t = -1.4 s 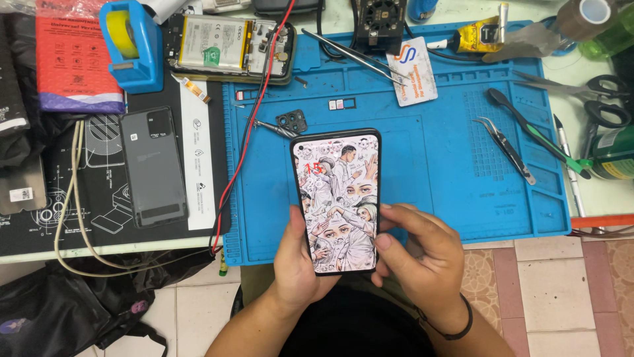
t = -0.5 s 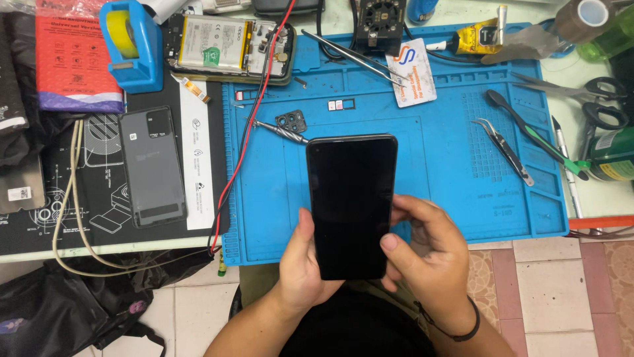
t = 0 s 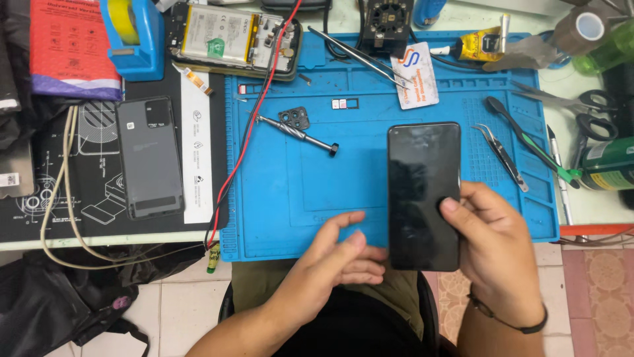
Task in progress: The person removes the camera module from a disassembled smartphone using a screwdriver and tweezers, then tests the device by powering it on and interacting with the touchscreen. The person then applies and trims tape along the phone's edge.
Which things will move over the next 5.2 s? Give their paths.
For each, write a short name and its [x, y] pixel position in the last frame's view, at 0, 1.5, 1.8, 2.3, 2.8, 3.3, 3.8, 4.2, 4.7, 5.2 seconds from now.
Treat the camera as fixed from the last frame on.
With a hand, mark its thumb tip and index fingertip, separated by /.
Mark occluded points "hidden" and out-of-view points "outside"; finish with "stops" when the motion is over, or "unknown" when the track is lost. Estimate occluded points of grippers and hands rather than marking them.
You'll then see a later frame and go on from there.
black smartphone: [424, 196] [420, 171] [420, 171] [420, 171] [420, 171] [420, 171] [420, 171] [420, 171] [417, 179] [412, 185]
blue tape dispenser with yellow roll: [133, 36] [133, 36] [105, 13] [269, 211] [305, 216] [307, 212] [308, 211] [306, 212] [279, 200] [279, 200]
strip of clear tape: hidden hidden hidden hidden hidden [352, 223] [350, 223] [351, 226] [464, 158] [496, 188]
left hand: [349, 233]/[366, 220] [277, 323]/[260, 307] [230, 330]/[213, 316] [290, 258]/[202, 210] [337, 234]/[271, 189] [336, 232]/[274, 187] [336, 232]/[277, 187] [333, 235]/[272, 186] [349, 280]/[300, 232] [376, 225]/[350, 180]
right hand: [449, 204]/[440, 188] [113, 72]/[148, 33] [95, 53]/[117, 10] [290, 237]/[287, 193] [335, 222]/[332, 212] [357, 218]/[355, 225] [354, 217]/[352, 221] [361, 224]/[358, 226] [403, 213]/[475, 160] [419, 221]/[504, 196]

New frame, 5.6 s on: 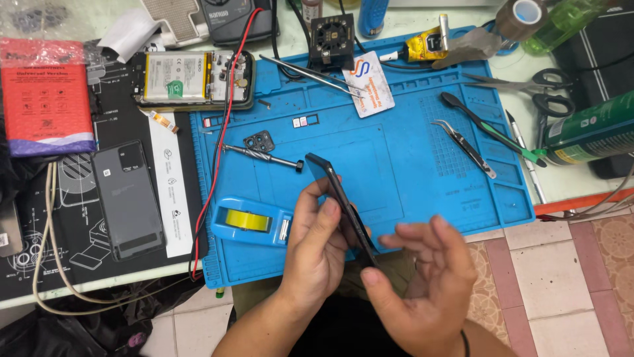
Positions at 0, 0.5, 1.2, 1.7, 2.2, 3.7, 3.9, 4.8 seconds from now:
black smartphone: [345, 213] [351, 236] [355, 242] [353, 244] [348, 241] [327, 252] [330, 241] [333, 241]
strip of clear tape: [435, 219] [381, 244] [378, 252] [377, 254] [373, 250] hidden hidden [334, 230]
left hand: [327, 203]/[339, 181] [333, 217]/[345, 192] [347, 226]/[354, 202] [346, 230]/[350, 203] [345, 236]/[341, 202] [312, 228]/[330, 203] [311, 213]/[335, 195] [303, 204]/[346, 190]
right hand: [368, 271]/[437, 226] [398, 253]/[391, 240] [390, 261]/[389, 247] [382, 261]/[386, 248] [372, 260]/[385, 244] [404, 239]/[406, 227] [480, 185]/[485, 186] [554, 84]/[531, 69]

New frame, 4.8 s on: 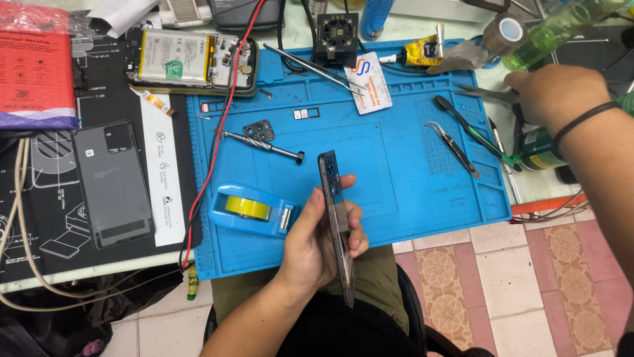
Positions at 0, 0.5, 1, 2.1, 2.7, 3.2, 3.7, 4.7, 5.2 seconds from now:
black smartphone: [337, 228] [341, 225] [340, 217] [351, 218] [348, 217] [346, 218] [356, 220] [360, 226] [363, 227]
black-handled scissors: [503, 96] [507, 82] [510, 215] [375, 254] [372, 254] [412, 238] [421, 188] stops
strip of clear tape: [341, 216] [342, 208] [343, 202] [356, 211] [353, 211] hidden hidden hidden hidden
left hand: [313, 189]/[353, 178] [312, 189]/[345, 178] [308, 184]/[337, 169] [331, 194]/[343, 169] [329, 192]/[340, 170] [324, 191]/[340, 171] [343, 202]/[351, 181] [350, 212]/[350, 183] [350, 212]/[357, 180]
right hand: [531, 96]/[512, 82] [536, 86]/[522, 64] [504, 249]/[481, 194] [377, 312]/[380, 248] [375, 302]/[377, 246] [404, 278]/[412, 226] [427, 213]/[429, 193] [396, 248]/[404, 218] [378, 259]/[382, 227]

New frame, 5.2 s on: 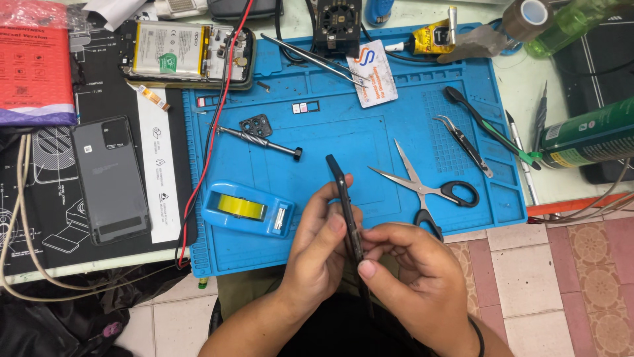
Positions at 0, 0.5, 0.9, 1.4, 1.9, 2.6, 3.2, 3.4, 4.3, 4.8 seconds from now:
black smartphone: [352, 233] [348, 228] [350, 228] [353, 230] [352, 241] [354, 243] [351, 236] [351, 238] [327, 234] [328, 234]
left hand: [336, 218]/[349, 182] [358, 233]/[343, 186] [362, 235]/[346, 189] [366, 234]/[351, 194] [353, 222]/[355, 200] [351, 222]/[359, 202] [358, 227]/[354, 197] [354, 228]/[352, 199] [311, 206]/[328, 187] [311, 205]/[329, 188]
right hand: [367, 267]/[372, 234] [383, 248]/[393, 231] [382, 248]/[393, 238] [385, 247]/[394, 240] [389, 246]/[399, 222] [379, 247]/[391, 212] [379, 238]/[397, 205] [384, 235]/[397, 207] [497, 151]/[502, 139] [423, 175]/[421, 160]

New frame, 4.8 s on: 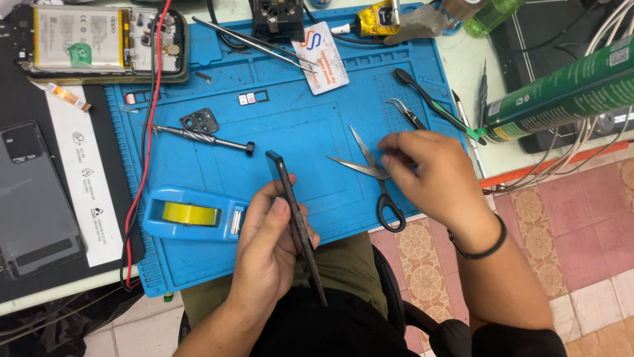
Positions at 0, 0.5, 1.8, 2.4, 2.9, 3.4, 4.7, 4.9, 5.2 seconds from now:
black smartphone: [298, 228] [299, 226] [304, 224] [312, 221] [317, 222] stops
left hand: [277, 201]/[294, 181] [282, 200]/[301, 186] [294, 204]/[305, 183] [303, 200]/[313, 180] [309, 198]/[318, 181] stops
right hand: [386, 159]/[384, 144] [361, 135]/[367, 109] [350, 155]/[349, 138] [374, 160]/[376, 151] [356, 200]/[349, 183] [351, 208]/[344, 192] [337, 211]/[340, 178] [331, 209]/[337, 176] [334, 214]/[337, 159]

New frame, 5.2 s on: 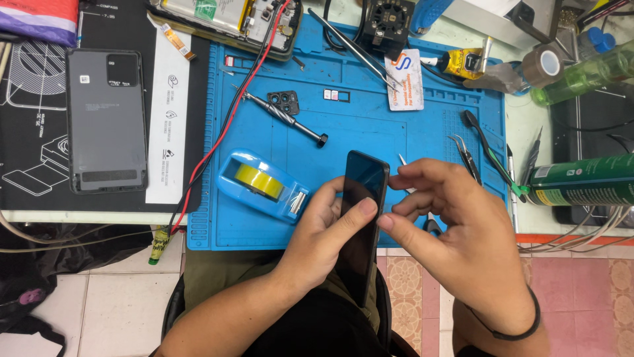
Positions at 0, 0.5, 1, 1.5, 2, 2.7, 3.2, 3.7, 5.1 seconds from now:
black smartphone: [362, 226] [353, 224] [351, 220] [349, 221] [333, 215] [370, 182] [360, 174] [370, 179] [354, 230]
black-handled scissors: [406, 169] [406, 169] [406, 169] [406, 169] [406, 169] [406, 169] [406, 169] [406, 169] [418, 197]
left hand: [363, 204]/[369, 188] [352, 197]/[363, 183] [348, 196]/[359, 184] [335, 196]/[353, 181] [308, 185]/[357, 176] [393, 207]/[359, 133] [387, 194]/[341, 130] [401, 222]/[345, 140] [357, 252]/[351, 215]
right hand: [388, 223]/[408, 174] [373, 234]/[382, 210] [354, 269]/[372, 232] [340, 269]/[364, 211] [316, 295]/[348, 240] [392, 275]/[411, 238] [394, 261]/[406, 238] [395, 261]/[419, 231] [425, 209]/[428, 185]

